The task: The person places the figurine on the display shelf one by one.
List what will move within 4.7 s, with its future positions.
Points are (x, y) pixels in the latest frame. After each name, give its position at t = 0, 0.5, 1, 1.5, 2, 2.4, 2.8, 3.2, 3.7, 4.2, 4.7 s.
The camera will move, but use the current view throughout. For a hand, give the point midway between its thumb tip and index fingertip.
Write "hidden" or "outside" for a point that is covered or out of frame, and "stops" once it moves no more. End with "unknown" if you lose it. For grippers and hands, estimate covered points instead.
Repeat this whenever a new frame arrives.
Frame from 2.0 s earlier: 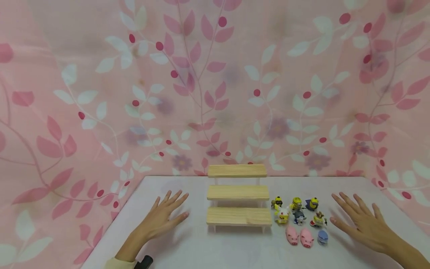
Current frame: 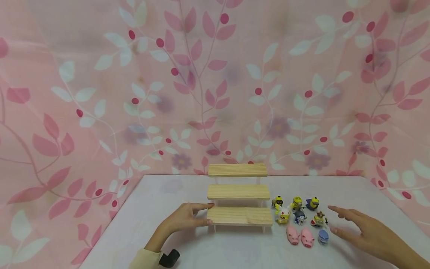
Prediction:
small blue figurine: (323, 236) (323, 236) (323, 236) (323, 235) (325, 233) (318, 226) (304, 220) (286, 214) (262, 209) (246, 206) (228, 207)
right hand: (330, 220) (324, 233) (322, 238) (322, 240) (323, 238) (315, 231) (302, 224) (284, 219) (261, 213) (244, 210) (226, 210)

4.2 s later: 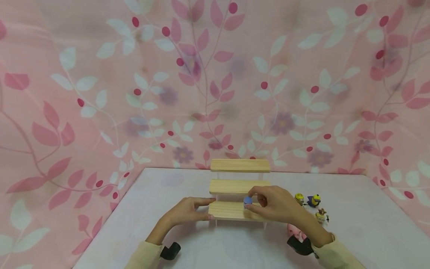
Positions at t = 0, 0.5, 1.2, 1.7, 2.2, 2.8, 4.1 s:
small blue figurine: (248, 202) (231, 202) (219, 204) stops
right hand: (246, 206) (228, 205) (216, 208) (216, 208) (230, 209) (251, 210) (289, 224)

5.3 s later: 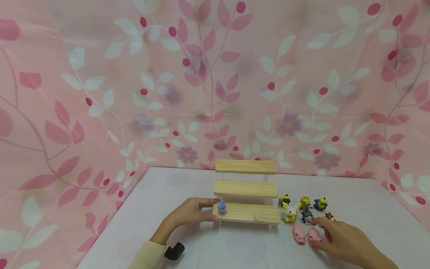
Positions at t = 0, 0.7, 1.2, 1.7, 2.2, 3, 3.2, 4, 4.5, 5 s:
pink pig figurine: (314, 236) (314, 237) (315, 235) (315, 234) (307, 227) (276, 216) (271, 214) (251, 208) (245, 211) (244, 211)
right hand: (310, 239) (311, 242) (312, 241) (312, 238) (302, 232) (273, 219) (267, 217) (248, 211) (243, 213) (241, 213)

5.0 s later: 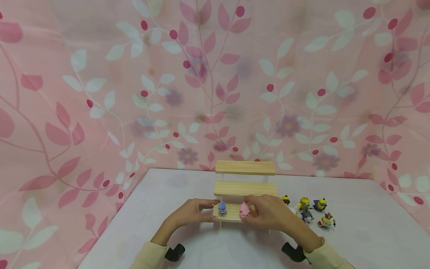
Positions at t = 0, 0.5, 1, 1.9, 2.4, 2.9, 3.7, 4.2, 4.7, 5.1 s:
pink pig figurine: (299, 236) (299, 236) (299, 236) (299, 236) (299, 236) (299, 236) (298, 234) (300, 234) (301, 232) (299, 228)
right hand: (241, 213) (250, 213) (260, 217) (283, 227) (292, 233) (295, 235) (297, 240) (297, 240) (298, 239) (296, 234)

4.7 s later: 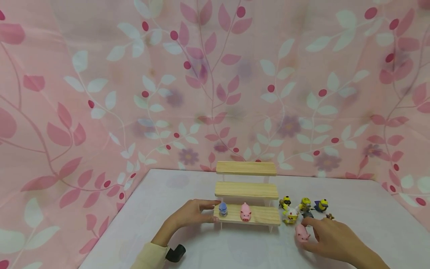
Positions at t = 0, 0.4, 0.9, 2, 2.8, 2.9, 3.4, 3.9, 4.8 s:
pink pig figurine: (302, 233) (300, 229) (288, 221) (268, 213) stops
right hand: (299, 240) (297, 235) (286, 226) (267, 217) (276, 218) (278, 218) (283, 215) (286, 216) (290, 218)

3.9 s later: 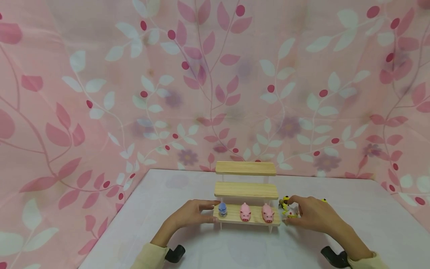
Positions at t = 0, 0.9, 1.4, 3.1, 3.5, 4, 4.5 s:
yellow figurine with white hood: (291, 214) (290, 214) (290, 215) (266, 195) (252, 191) (239, 185) (230, 184)
right hand: (286, 216) (289, 218) (290, 220) (265, 199) (251, 195) (238, 189) (228, 187)

